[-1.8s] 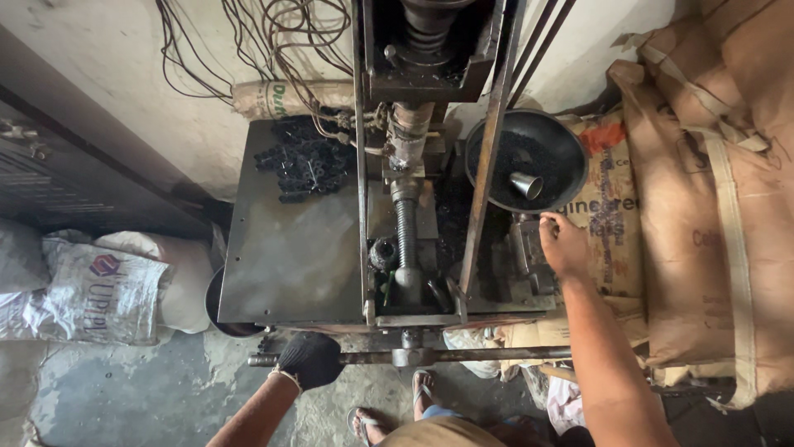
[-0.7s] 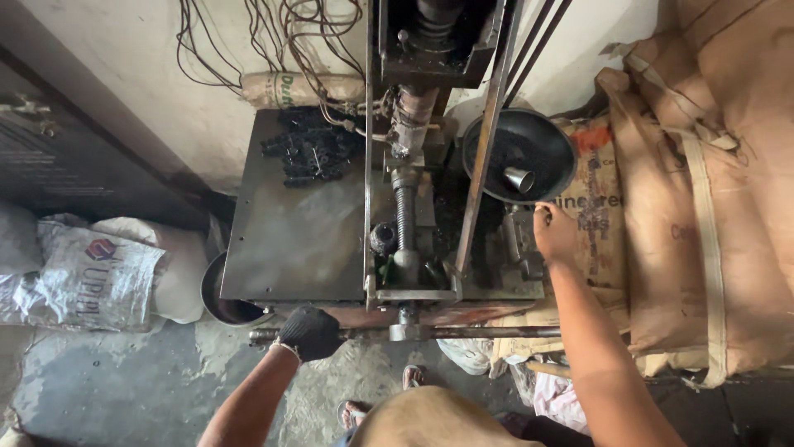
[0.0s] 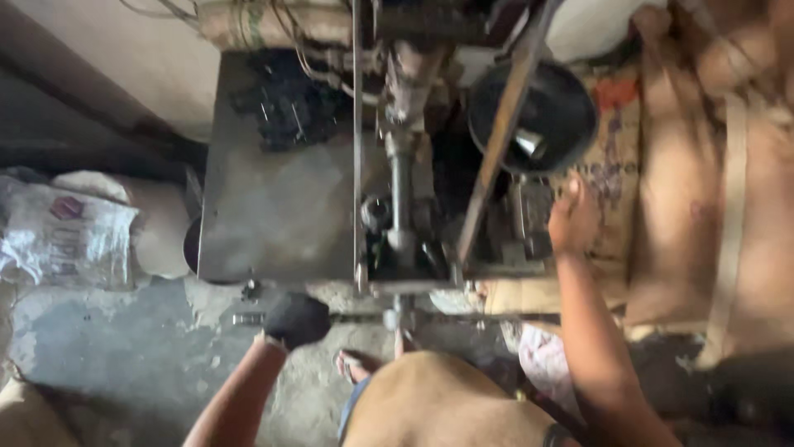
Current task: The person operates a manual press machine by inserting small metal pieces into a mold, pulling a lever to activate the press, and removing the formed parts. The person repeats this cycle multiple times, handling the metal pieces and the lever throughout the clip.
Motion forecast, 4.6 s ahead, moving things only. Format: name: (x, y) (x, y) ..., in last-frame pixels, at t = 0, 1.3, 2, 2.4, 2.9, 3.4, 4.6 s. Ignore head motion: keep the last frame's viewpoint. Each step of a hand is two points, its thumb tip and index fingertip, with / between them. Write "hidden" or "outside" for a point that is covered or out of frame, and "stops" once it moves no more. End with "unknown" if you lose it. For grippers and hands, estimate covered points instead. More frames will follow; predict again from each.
steel clamp screw with crossbar handle: (399, 319) (404, 313) (403, 312) (406, 312) (386, 306) (383, 293) (412, 319)
two-part metal mold: (401, 127) (401, 127) (401, 127) (401, 127) (401, 127) (401, 127) (412, 138)
small press control lever: (562, 199) (563, 259) hidden hidden hidden hidden hidden
left hand: (326, 320)/(318, 323) (286, 315)/(274, 315) (287, 324)/(279, 323) (308, 311)/(304, 309) (278, 251)/(284, 242) (275, 256)/(279, 247) (390, 123)/(377, 108)
right hand: (574, 185)/(574, 172) (567, 255)/(562, 251) (604, 282)/(585, 284) (644, 296)/(626, 306) (324, 302)/(339, 294) (351, 301)/(357, 293) (442, 142)/(439, 146)

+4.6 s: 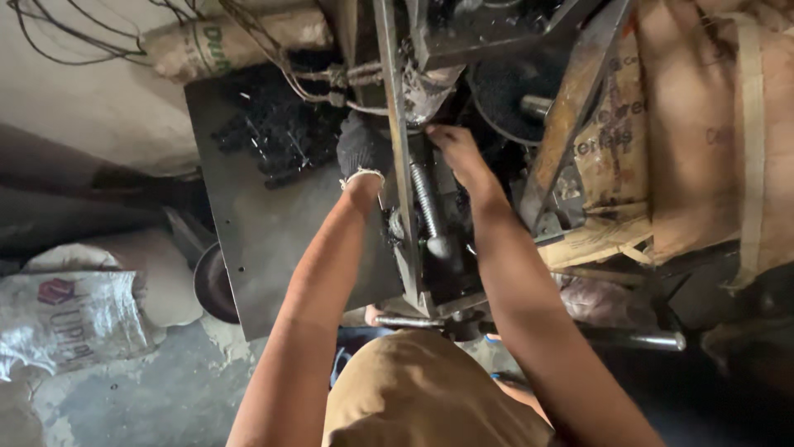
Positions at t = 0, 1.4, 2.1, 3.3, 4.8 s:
two-part metal mold: (399, 132) (298, 279) (330, 267) (292, 281) (295, 278)
left hand: (382, 129)/(361, 115) (318, 304)/(274, 263) (342, 292)/(334, 232) (293, 314)/(249, 264) (290, 324)/(258, 279)
right hand: (433, 128)/(429, 132) (618, 64)/(614, 82) (425, 267)/(430, 260) (347, 279)/(350, 270) (309, 190)/(312, 170)

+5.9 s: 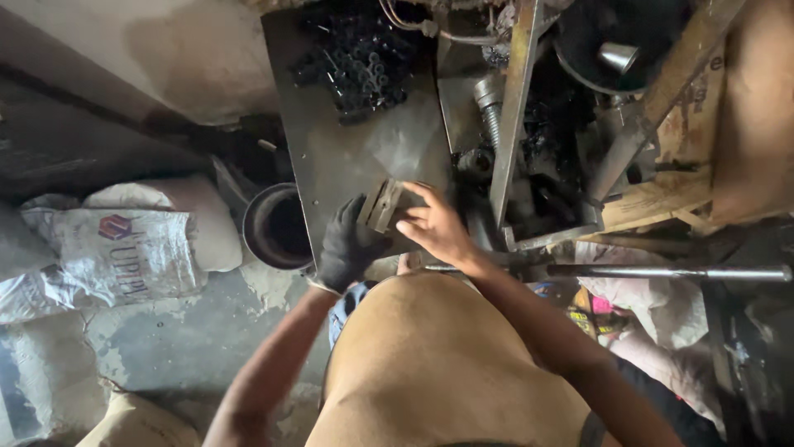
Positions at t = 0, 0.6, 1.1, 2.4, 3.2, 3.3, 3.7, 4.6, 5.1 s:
steel clamp screw with crossbar handle: (583, 269) (583, 269) (583, 269) (593, 263) (556, 256) (556, 253) (554, 277) (529, 269) (513, 271)
two-part metal mold: (386, 207) (447, 116) (450, 76) (472, 71) stops
left hand: (387, 238)/(359, 197) (454, 128)/(427, 109) (449, 80)/(440, 58) (400, 208)/(399, 190) (391, 262)/(392, 246) (420, 279)/(420, 262) (440, 295)/(442, 277) (435, 302)/(413, 298) (461, 296)/(456, 294)
right hand: (401, 227)/(407, 183) (533, 205)/(541, 193) (531, 200)/(538, 195) (665, 280)/(660, 269) (582, 279)/(575, 263) (670, 251)/(679, 246) (742, 244)/(755, 240) (695, 211)/(667, 212) (712, 199)/(704, 193)

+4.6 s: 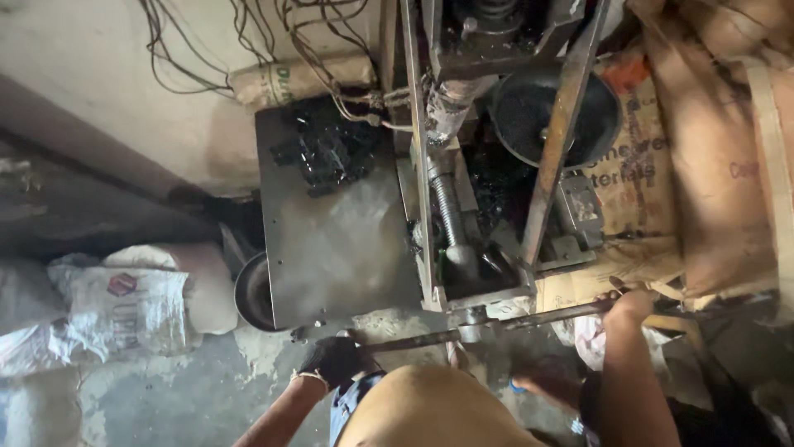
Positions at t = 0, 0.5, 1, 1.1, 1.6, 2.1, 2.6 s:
steel clamp screw with crossbar handle: (475, 330) (461, 331) stops
small press control lever: hidden (612, 244) (585, 217) (585, 204) (583, 194) (589, 194) (590, 191)
left hand: (368, 355)/(351, 350) (397, 351)/(394, 349) (396, 358)/(394, 356) (396, 359)/(394, 357) (408, 353)/(397, 355) stops
right hand: (643, 279)/(616, 279) (642, 264)/(637, 259) (580, 217)/(580, 204) (582, 201)/(582, 193) (580, 189)/(577, 185) (583, 190)/(580, 185) (584, 187)/(583, 182)

